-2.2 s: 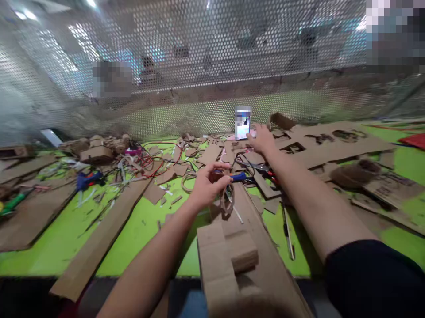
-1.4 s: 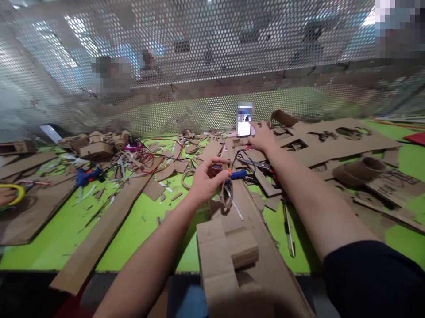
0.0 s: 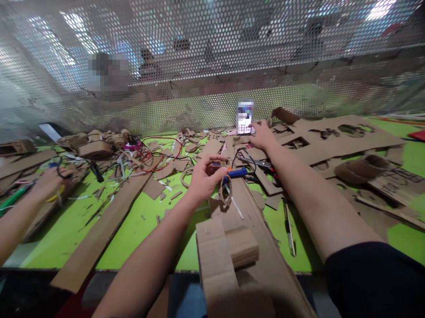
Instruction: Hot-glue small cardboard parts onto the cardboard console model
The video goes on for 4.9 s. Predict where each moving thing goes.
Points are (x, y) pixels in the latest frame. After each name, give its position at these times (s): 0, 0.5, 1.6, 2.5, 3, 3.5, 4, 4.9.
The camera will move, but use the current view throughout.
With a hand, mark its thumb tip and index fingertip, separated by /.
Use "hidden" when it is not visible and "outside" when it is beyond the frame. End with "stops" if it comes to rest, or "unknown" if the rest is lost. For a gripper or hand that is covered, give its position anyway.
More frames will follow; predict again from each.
cardboard ring with small tab: (226, 191) (226, 190) (224, 191) (233, 192) (240, 187) (244, 182) (269, 159) (260, 159)
left hand: (228, 168)/(224, 160) (227, 168)/(224, 159) (226, 167)/(223, 158) (230, 171)/(226, 160) (243, 187)/(247, 180) (236, 182)/(237, 168) (242, 184)/(237, 180) (241, 190)/(236, 186)
right hand: (247, 137)/(249, 126) (248, 136)/(250, 125) (247, 135)/(250, 131) (249, 172)/(245, 160) (244, 187)/(243, 183) (250, 189)/(248, 186) (252, 192)/(249, 190) (251, 191)/(244, 186)

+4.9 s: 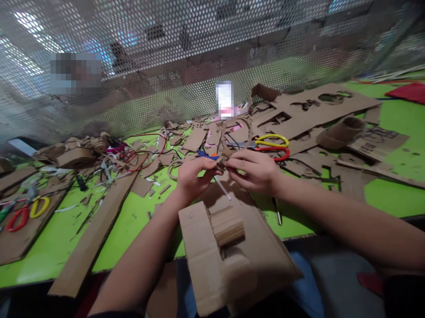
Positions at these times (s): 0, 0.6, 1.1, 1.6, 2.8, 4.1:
cardboard ring with small tab: (235, 138) (236, 139) (246, 143) (229, 162) (225, 167) (186, 145)
left hand: (222, 173)/(216, 170) (221, 174)/(215, 175) (223, 174)/(216, 172) (221, 170)/(222, 163) (222, 173)/(217, 165) (160, 140)/(151, 140)
right hand: (231, 171)/(222, 167) (231, 174)/(224, 174) (230, 174)/(226, 173) (228, 169)/(225, 170) (221, 171)/(218, 171) (225, 160)/(219, 157)

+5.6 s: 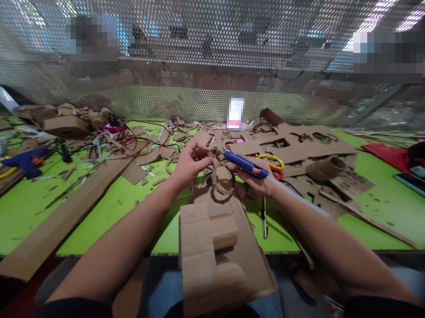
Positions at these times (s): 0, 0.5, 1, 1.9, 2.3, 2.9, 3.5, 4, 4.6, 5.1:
cardboard ring with small tab: (222, 178) (220, 180) (217, 181) (214, 183) (214, 183) (214, 183) (215, 182) (215, 182) stops
right hand: (237, 174)/(235, 172) (237, 174)/(233, 170) (241, 170)/(238, 171) (242, 170)/(235, 170) (241, 171)/(239, 174) (241, 173)/(236, 177) (241, 175)/(233, 174) (242, 175)/(243, 180) stops

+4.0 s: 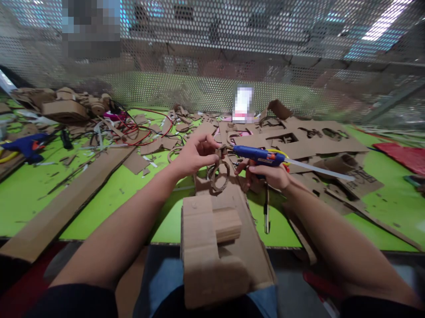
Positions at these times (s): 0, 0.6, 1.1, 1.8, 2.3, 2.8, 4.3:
cardboard ring with small tab: (219, 175) (220, 174) (220, 172) (215, 173) (205, 166) (201, 155) (233, 179)
blue hot glue gun: (260, 156) (260, 156) (260, 155) (264, 153) (266, 145) (237, 164) (244, 175)
left hand: (222, 159)/(216, 149) (221, 159)/(215, 148) (221, 156)/(213, 146) (217, 149)/(211, 138) (209, 141)/(204, 133) (199, 131)/(196, 127) (231, 165)/(229, 156)
right hand: (248, 168)/(248, 174) (247, 169)/(251, 175) (246, 167)/(249, 173) (250, 164)/(247, 166) (252, 151)/(247, 154) (242, 168)/(236, 152) (239, 163)/(239, 162)

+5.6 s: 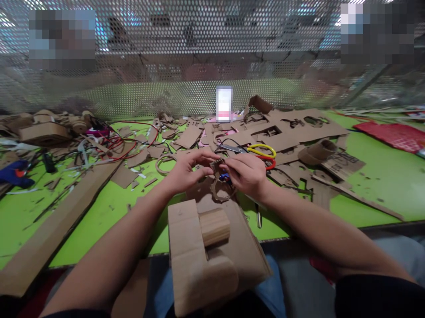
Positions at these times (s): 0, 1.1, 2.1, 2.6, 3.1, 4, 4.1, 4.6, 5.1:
cardboard ring with small tab: (222, 185) (224, 190) (218, 195) (222, 197) (213, 197) stops
left hand: (213, 171)/(219, 159) (218, 175)/(221, 162) (217, 174)/(220, 164) stops
right hand: (223, 167)/(222, 165) (223, 168)/(225, 166) (221, 170)/(223, 157) (222, 176)/(221, 164) (221, 180)/(224, 169) (221, 179)/(223, 167) (222, 180)/(223, 168) (221, 179)/(225, 169) (222, 175)/(226, 167)

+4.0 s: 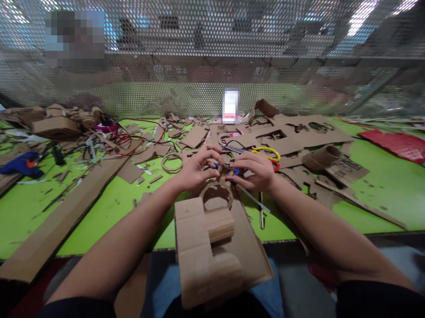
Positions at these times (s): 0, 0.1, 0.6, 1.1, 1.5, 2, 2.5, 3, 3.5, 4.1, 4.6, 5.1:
cardboard ring with small tab: (217, 196) (218, 196) (218, 197) (219, 196) (219, 195) (219, 198) (219, 197) (222, 196) (228, 197) (229, 199) (231, 196) (231, 195)

